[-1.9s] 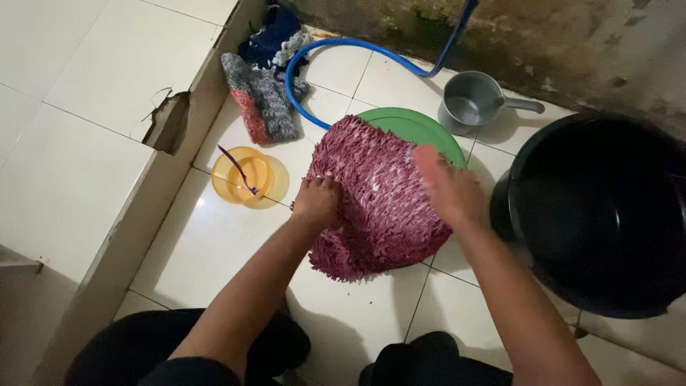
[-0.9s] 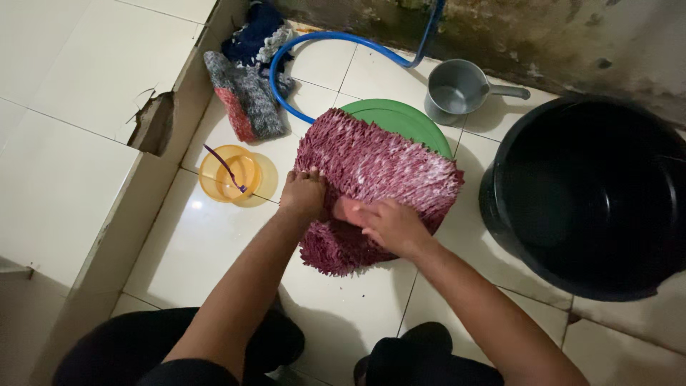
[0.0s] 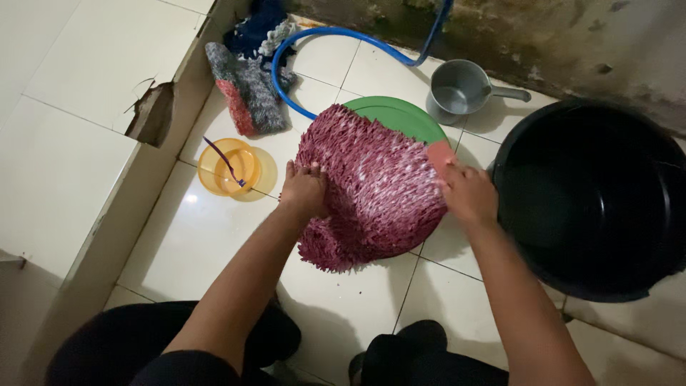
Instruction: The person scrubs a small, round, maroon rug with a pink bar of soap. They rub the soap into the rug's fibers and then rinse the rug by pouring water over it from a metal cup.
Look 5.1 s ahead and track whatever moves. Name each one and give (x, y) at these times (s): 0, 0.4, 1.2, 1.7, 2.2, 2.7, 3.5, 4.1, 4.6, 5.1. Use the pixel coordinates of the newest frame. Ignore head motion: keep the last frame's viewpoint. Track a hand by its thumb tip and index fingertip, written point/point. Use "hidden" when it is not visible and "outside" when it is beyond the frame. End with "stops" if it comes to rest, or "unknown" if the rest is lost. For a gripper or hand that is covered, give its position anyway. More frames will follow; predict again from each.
pink bar of soap: (443, 160) (373, 199) (444, 152) (401, 146) (347, 166) (332, 159) (356, 128) (333, 135) (324, 154) (373, 152)
right hand: (436, 184)/(444, 168) (389, 209)/(390, 197) (433, 175)/(443, 167) (402, 166)/(408, 162) (354, 188)/(349, 167) (337, 182)/(338, 154) (357, 142)/(366, 141) (337, 149)/(340, 141) (328, 175)/(325, 153) (371, 176)/(380, 152)

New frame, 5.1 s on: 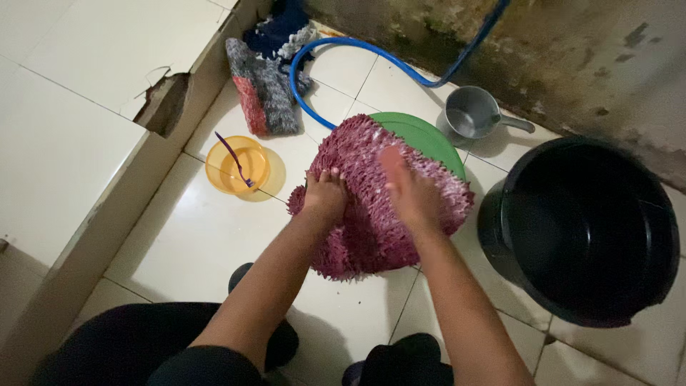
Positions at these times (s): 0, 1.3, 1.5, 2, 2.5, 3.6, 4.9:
pink bar of soap: (393, 165) (443, 188) (380, 217) (445, 187) (428, 187) (396, 203) (400, 190)
right hand: (388, 188)/(400, 167) (435, 213)/(446, 190) (389, 236)/(390, 212) (439, 212)/(451, 188) (427, 210)/(431, 191) (396, 228)/(404, 202) (399, 214)/(407, 189)

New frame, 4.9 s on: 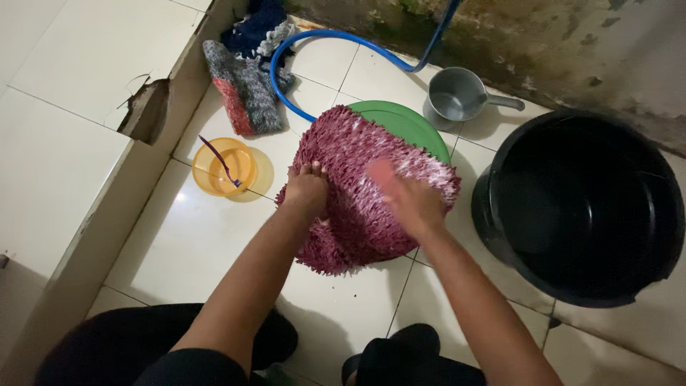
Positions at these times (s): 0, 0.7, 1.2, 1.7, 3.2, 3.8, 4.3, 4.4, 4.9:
pink bar of soap: (385, 176) (367, 179) (430, 160) (438, 155) (431, 182) (421, 166) (411, 159) (432, 154) (362, 194)
right hand: (385, 200)/(393, 174) (369, 202)/(372, 175) (423, 182)/(436, 161) (428, 176)/(441, 164) (430, 209)/(438, 185) (416, 191)/(423, 170) (414, 182)/(414, 159) (429, 178)/(437, 156) (373, 218)/(371, 192)

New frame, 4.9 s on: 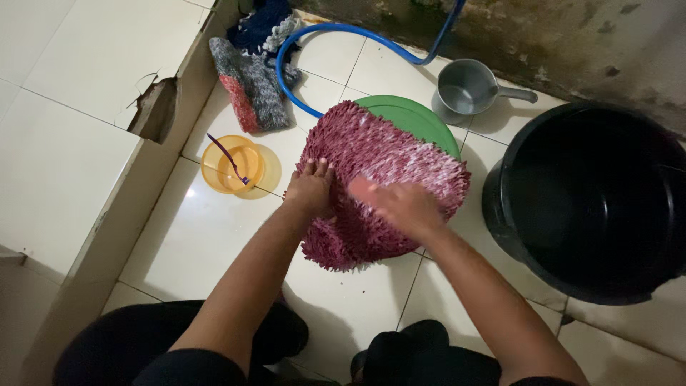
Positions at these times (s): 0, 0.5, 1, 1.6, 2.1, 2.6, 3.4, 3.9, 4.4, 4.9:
pink bar of soap: (367, 192) (373, 184) (424, 152) (416, 150) (362, 181) (347, 192) (376, 170) (348, 198) (377, 172) (428, 153)
right hand: (377, 216)/(375, 189) (384, 210)/(384, 183) (420, 177)/(426, 153) (415, 171)/(424, 154) (374, 200)/(370, 181) (360, 213)/(354, 186) (386, 176)/(393, 181) (358, 217)/(351, 197) (383, 194)/(388, 174) (423, 178)/(434, 152)

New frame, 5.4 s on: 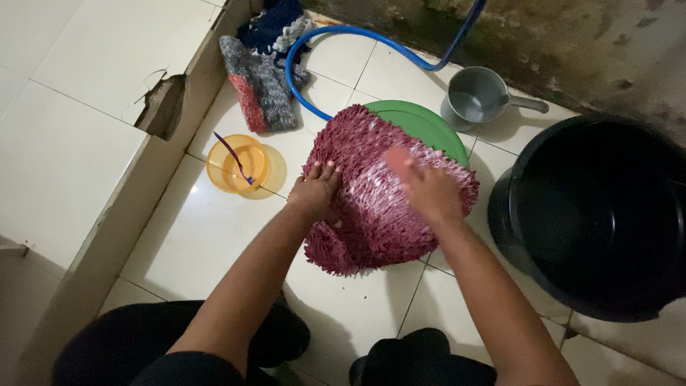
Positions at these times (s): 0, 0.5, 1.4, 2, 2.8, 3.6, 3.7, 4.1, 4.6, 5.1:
pink bar of soap: (403, 164) (359, 185) (425, 156) (377, 190) (426, 164) (443, 160) (423, 166) (427, 158) (378, 166) (364, 191)
right hand: (404, 185)/(410, 168) (370, 201)/(369, 184) (424, 177)/(427, 156) (394, 199)/(397, 197) (430, 186)/(435, 166) (435, 183)/(444, 159) (420, 188)/(430, 164) (428, 173)/(433, 159) (388, 167)/(397, 169) (380, 204)/(375, 181)

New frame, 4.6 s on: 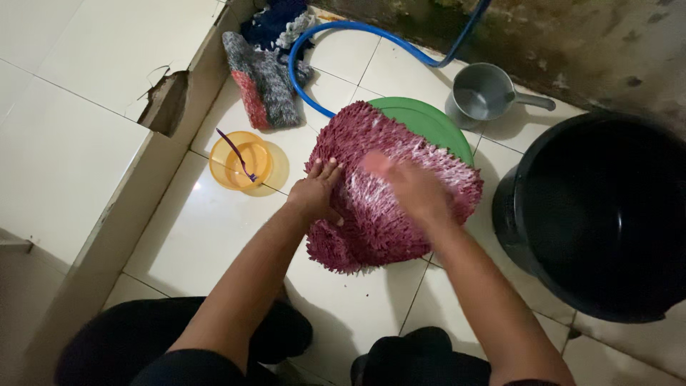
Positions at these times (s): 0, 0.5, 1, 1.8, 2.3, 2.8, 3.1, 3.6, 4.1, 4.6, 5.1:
pink bar of soap: (381, 166) (366, 190) (382, 183) (361, 202) (418, 170) (424, 159) (364, 191) (400, 156) (414, 147) (380, 171) (360, 208)
right hand: (391, 167)/(400, 169) (382, 204)/(377, 181) (395, 205)/(394, 182) (374, 225)/(371, 201) (422, 194)/(428, 175) (426, 178)/(435, 166) (380, 210)/(373, 188) (404, 182)/(404, 157) (415, 168)/(417, 146) (395, 178)/(401, 181) (376, 228)/(372, 204)

